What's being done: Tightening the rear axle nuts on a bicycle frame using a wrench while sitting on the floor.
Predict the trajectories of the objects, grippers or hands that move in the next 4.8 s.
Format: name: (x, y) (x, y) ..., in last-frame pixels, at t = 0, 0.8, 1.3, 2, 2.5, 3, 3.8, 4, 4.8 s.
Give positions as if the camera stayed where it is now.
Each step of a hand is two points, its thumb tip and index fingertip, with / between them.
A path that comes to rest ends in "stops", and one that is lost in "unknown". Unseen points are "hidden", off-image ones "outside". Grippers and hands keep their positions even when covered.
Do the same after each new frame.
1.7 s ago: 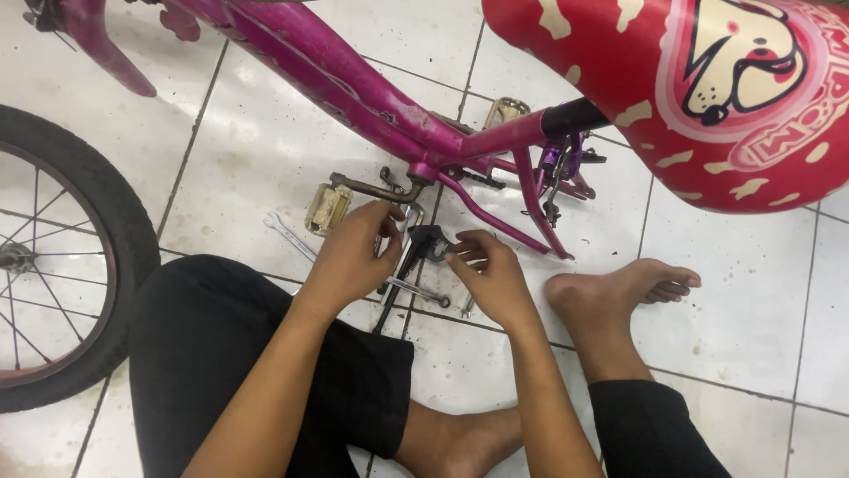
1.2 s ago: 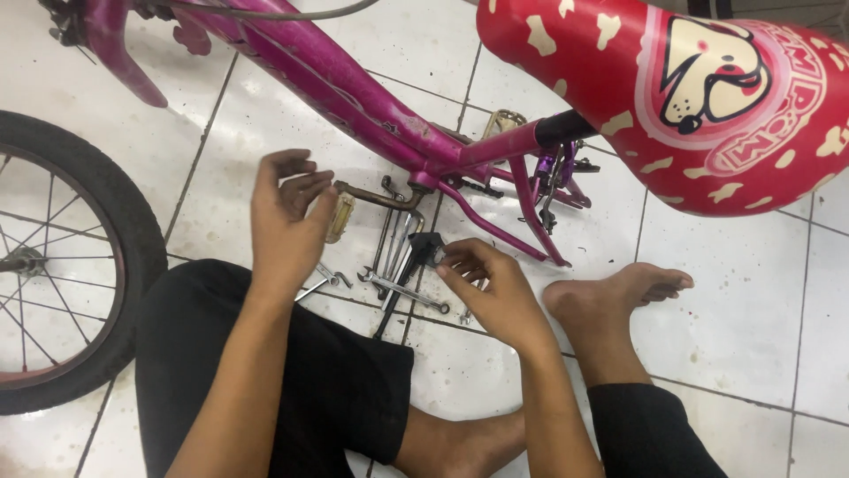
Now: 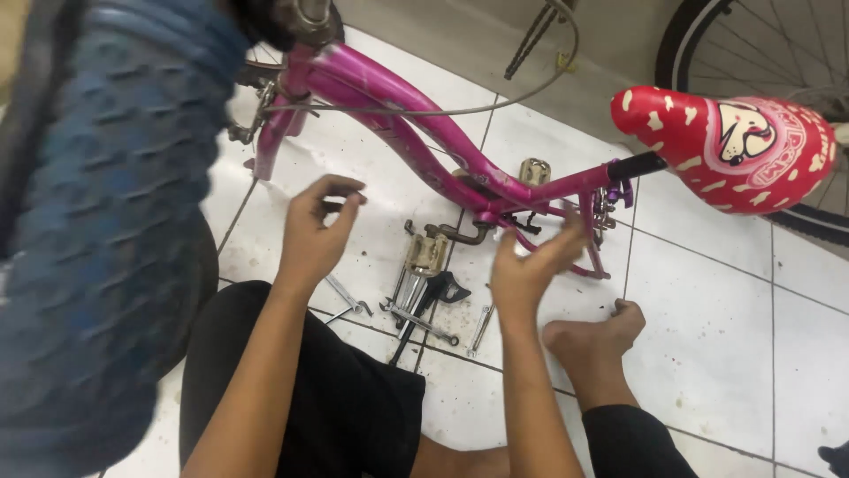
pink bicycle frame with handlebar and red saddle: (444, 153) (374, 151) (393, 153) (410, 170) (511, 206) (570, 221) (518, 227) (516, 229) (492, 232)
left hand: (359, 198)/(367, 185) (314, 187)/(294, 148) (293, 185)/(292, 157) (377, 154)/(358, 112) (429, 185)/(409, 145) (461, 212)/(455, 180) (391, 208)/(373, 211) (416, 221)/(382, 221) (428, 214)/(407, 201)
right hand: (508, 230)/(568, 202) (308, 252)/(364, 220) (499, 301)/(615, 226) (293, 115)/(389, 33) (428, 80)/(454, 84) (471, 182)/(496, 190) (422, 263)/(433, 295) (416, 268)/(423, 299) (390, 294)/(410, 285)

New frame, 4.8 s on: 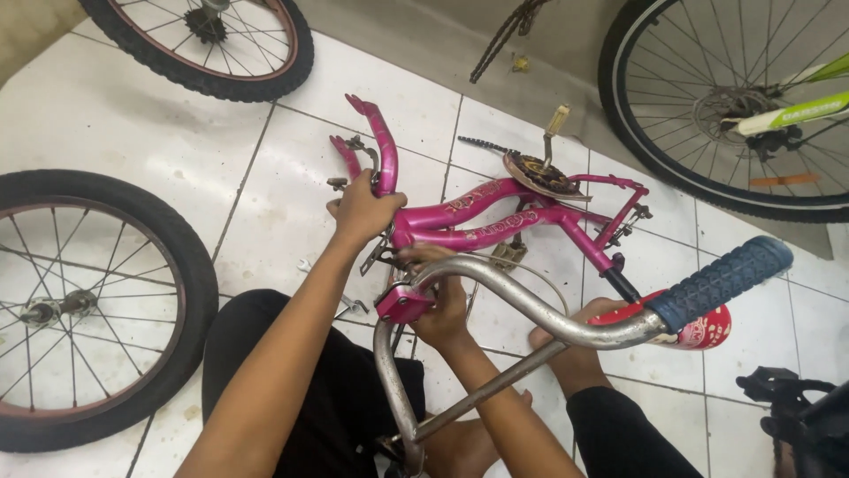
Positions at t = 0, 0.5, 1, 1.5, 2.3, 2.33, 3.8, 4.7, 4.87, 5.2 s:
pink bicycle frame with handlebar and red saddle: (478, 212) (473, 217) (469, 215) (466, 217) (467, 230) (468, 231) (528, 205) (512, 160) (503, 166) (493, 173)
left hand: (409, 198)/(385, 187) (400, 214)/(382, 198) (405, 214)/(385, 199) (406, 221)/(386, 206) (414, 225)/(396, 211) (416, 226)/(397, 212) (555, 186)/(580, 133) (562, 141)/(601, 16) (551, 265)/(468, 128) (528, 354)/(425, 237)
right hand: (393, 276)/(412, 266) (543, 347)/(560, 364) (766, 282)/(755, 270) (480, 177)/(501, 178) (471, 190)/(496, 198) (471, 191)/(495, 199) (483, 136)/(488, 147) (544, 105)/(537, 119) (546, 97)/(539, 111) (531, 98)/(524, 114)

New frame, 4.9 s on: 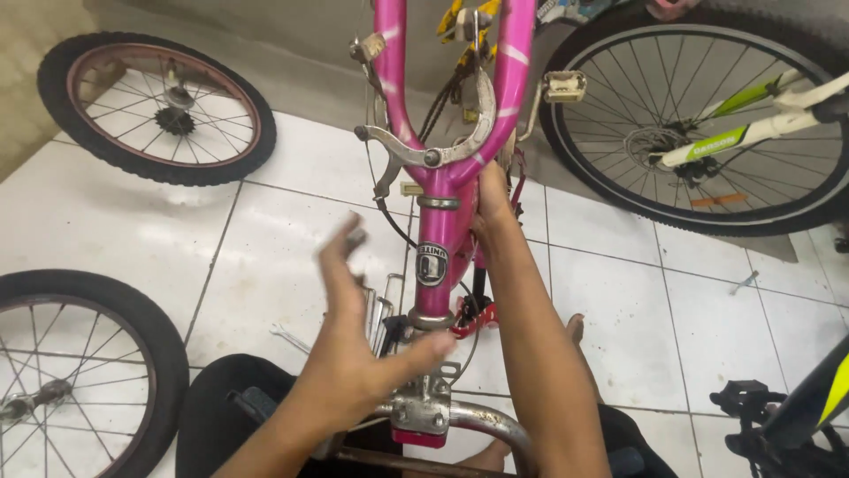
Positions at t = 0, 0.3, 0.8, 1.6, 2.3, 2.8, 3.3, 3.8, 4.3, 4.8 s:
pink bicycle frame with handlebar and red saddle: (451, 226) (442, 233) (446, 248) (470, 236) (481, 295) (496, 285) (486, 264) (480, 262) (479, 250) (448, 211)
left hand: (458, 347)/(378, 219) (463, 429)/(347, 324) (451, 454)/(394, 425) (438, 470)/(407, 387) outside/(395, 431) outside/(383, 405) (501, 427)/(446, 301) (458, 356)/(435, 284) (448, 327)/(428, 259) (408, 303)/(389, 249)
right hand: (481, 161)/(476, 174) (467, 163)/(462, 178) (455, 158)/(469, 102) (475, 152)/(468, 154) (492, 169)/(474, 176) (542, 195)/(516, 204) (520, 232)/(502, 234) (537, 258)/(522, 256) (495, 173)/(486, 174) (468, 164)/(468, 165)

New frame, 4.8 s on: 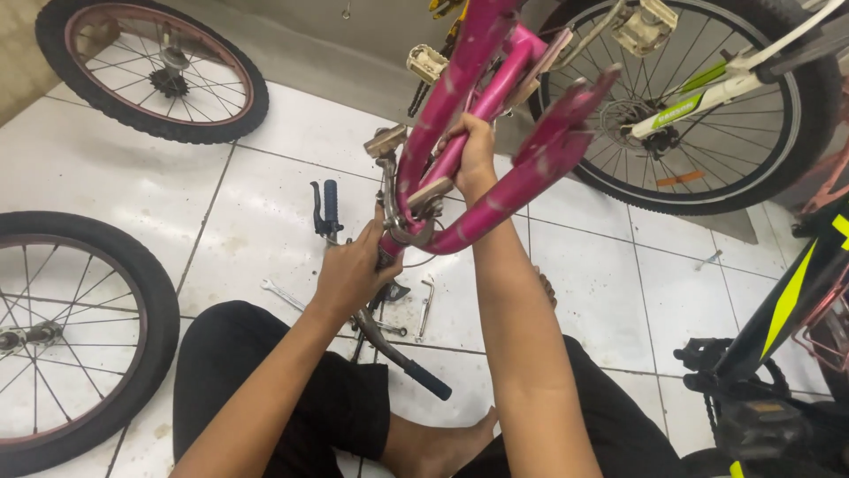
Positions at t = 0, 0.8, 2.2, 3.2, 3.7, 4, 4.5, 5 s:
pink bicycle frame with handlebar and red saddle: (438, 179) (411, 145) (411, 124) stops
small front wheel with black tire and pink rim: (29, 336) (29, 336) (29, 336) outside outside outside outside outside
left hand: (400, 257)/(382, 205) (347, 242)/(327, 234) (104, 314)/(106, 292) (11, 357)/outside outside outside outside outside
right hand: (457, 127)/(457, 129) (399, 125)/(418, 157) (243, 311)/(248, 288) (83, 313)/(119, 293) outside outside (7, 260)/outside (38, 252)/(20, 237)

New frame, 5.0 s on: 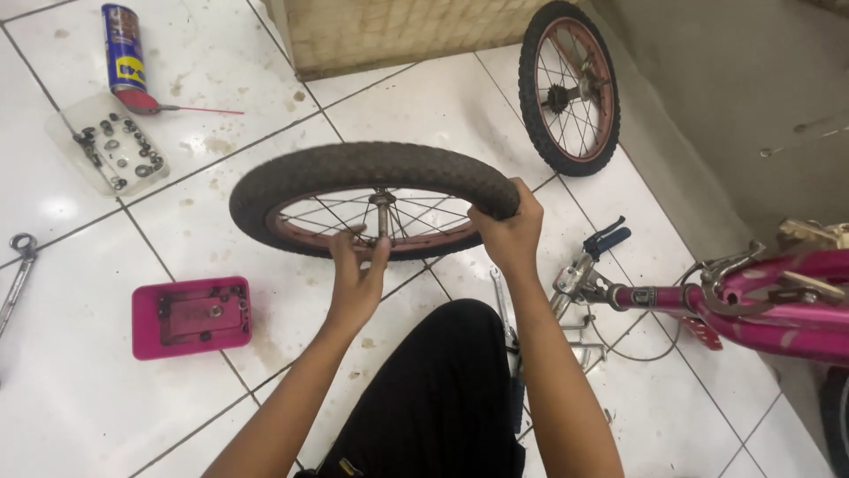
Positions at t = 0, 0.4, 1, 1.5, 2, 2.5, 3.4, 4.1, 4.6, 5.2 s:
pink bicycle frame with handlebar and red saddle: (749, 308) (749, 308) (749, 308) (749, 308) outside outside stops
small front wheel with black tire and pink rim: (378, 202) (424, 187) (582, 135) (746, 79) (805, 64) outside outside outside outside outside
left hand: (386, 241)/(365, 227) (407, 215)/(418, 221) (560, 188)/(573, 181) (699, 147)/(713, 162) (749, 107)/(768, 138) outside outside outside outside outside
right hand: (474, 208)/(483, 197) (529, 197)/(557, 171) (771, 191)/(820, 156) (836, 245)/outside outside outside outside outside outside outside

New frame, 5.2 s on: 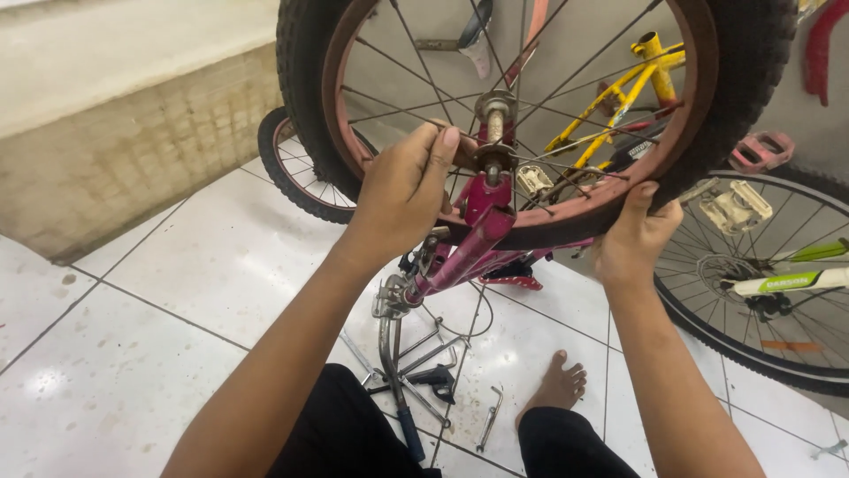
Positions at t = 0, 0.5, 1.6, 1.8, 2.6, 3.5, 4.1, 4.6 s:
left hand: (447, 131)/(471, 160) (455, 137)/(462, 184) (492, 225)/(500, 173) (491, 238)/(447, 175) (493, 236)/(461, 154) (402, 277)/(407, 229) (77, 454)/(95, 442) outside
right hand: (664, 183)/(624, 185) (658, 189)/(627, 199) (621, 199)/(669, 165) (479, 320)/(477, 324) (514, 323)/(518, 312) (374, 331)/(385, 323) outside/(110, 476) outside

